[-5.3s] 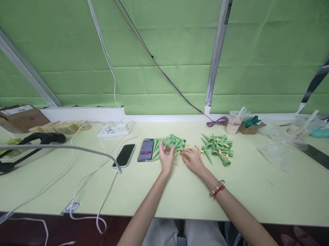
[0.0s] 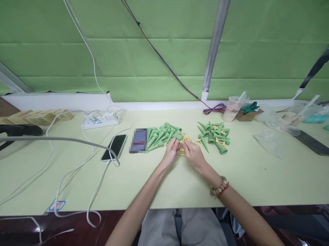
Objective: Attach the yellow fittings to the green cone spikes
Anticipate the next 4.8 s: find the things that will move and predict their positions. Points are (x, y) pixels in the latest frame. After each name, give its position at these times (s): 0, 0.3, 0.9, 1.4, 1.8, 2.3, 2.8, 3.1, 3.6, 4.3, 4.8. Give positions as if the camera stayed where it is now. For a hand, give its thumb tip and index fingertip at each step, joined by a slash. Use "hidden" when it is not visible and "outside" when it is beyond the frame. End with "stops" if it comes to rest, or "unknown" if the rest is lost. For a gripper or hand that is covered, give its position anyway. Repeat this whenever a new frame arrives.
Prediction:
right hand: (183, 143)/(183, 150) (184, 140)/(184, 154) (182, 143)/(185, 145) (189, 135)/(189, 151) (183, 142)/(183, 138) (184, 142)/(186, 149) (183, 139)/(185, 150) (183, 142)/(185, 148) (187, 138)/(188, 148) (185, 142)/(186, 142) (184, 139)/(189, 150)

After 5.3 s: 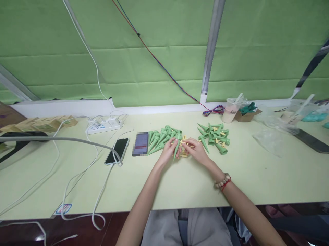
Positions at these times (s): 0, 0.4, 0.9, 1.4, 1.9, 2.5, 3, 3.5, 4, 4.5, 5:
left hand: (181, 139)/(180, 141) (182, 141)/(181, 138) (180, 140)/(177, 138) (183, 141)/(181, 141) (182, 138)/(181, 138) (183, 143)/(183, 146) (185, 145)/(183, 144) (184, 142)/(182, 145) (186, 147)/(185, 145) (185, 149)/(185, 148) (184, 143)/(183, 147)
right hand: (182, 144)/(182, 145) (184, 141)/(186, 148) (181, 146)/(181, 142) (184, 140)/(187, 151) (186, 139)/(185, 147) (186, 143)/(186, 148) (187, 139)/(187, 151) (186, 142)/(185, 142) (184, 145)/(186, 147) (185, 144)/(189, 150) (187, 141)/(185, 140)

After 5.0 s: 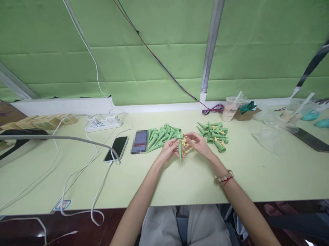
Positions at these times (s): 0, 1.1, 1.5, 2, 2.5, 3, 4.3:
green cone spike: (180, 146) (177, 146) (170, 142) (171, 145) (172, 145) (171, 146) (177, 145)
small yellow fitting: (184, 140) (182, 139) (173, 136) (174, 137) (175, 139) (175, 139) (180, 139)
left hand: (182, 141)/(181, 145) (179, 137)/(177, 138) (170, 133)/(170, 137) (171, 135)/(174, 136) (172, 137)/(174, 139) (172, 137)/(172, 141) (176, 138)/(174, 137)
right hand: (185, 139)/(184, 138) (184, 138)/(184, 144) (191, 144)/(187, 144) (189, 143)/(185, 139) (188, 144)/(184, 145) (186, 145)/(182, 146) (186, 139)/(185, 136)

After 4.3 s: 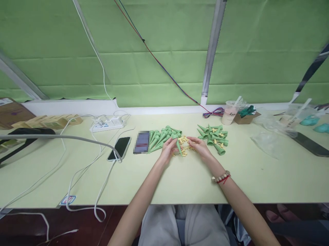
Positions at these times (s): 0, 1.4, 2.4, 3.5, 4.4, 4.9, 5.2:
left hand: (178, 139)/(175, 138) (183, 143)/(184, 139) (181, 138)/(180, 140) (184, 143)/(177, 146) (183, 140)/(180, 145) (180, 138)/(179, 144) (178, 138)/(178, 139)
right hand: (187, 141)/(186, 137) (186, 138)/(184, 146) (182, 142)/(181, 138) (183, 143)/(182, 145) (186, 138)/(183, 146) (184, 140)/(182, 144) (181, 147)/(181, 142)

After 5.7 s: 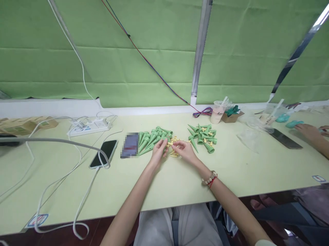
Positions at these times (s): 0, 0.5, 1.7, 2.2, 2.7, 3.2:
green cone spike: (166, 147) (164, 151) (166, 149) (169, 148) (170, 144) (175, 142)
small yellow fitting: (172, 143) (172, 145) (172, 144) (176, 141) (177, 142) (179, 144)
left hand: (169, 139)/(169, 140) (170, 140)/(167, 143) (170, 139)/(170, 138) (173, 142)/(170, 134) (174, 145)/(171, 136) (175, 147)/(174, 139)
right hand: (170, 145)/(172, 145) (170, 147)/(172, 142) (172, 145)/(172, 144) (176, 141)/(175, 141) (176, 142)/(175, 142) (179, 139)/(176, 143)

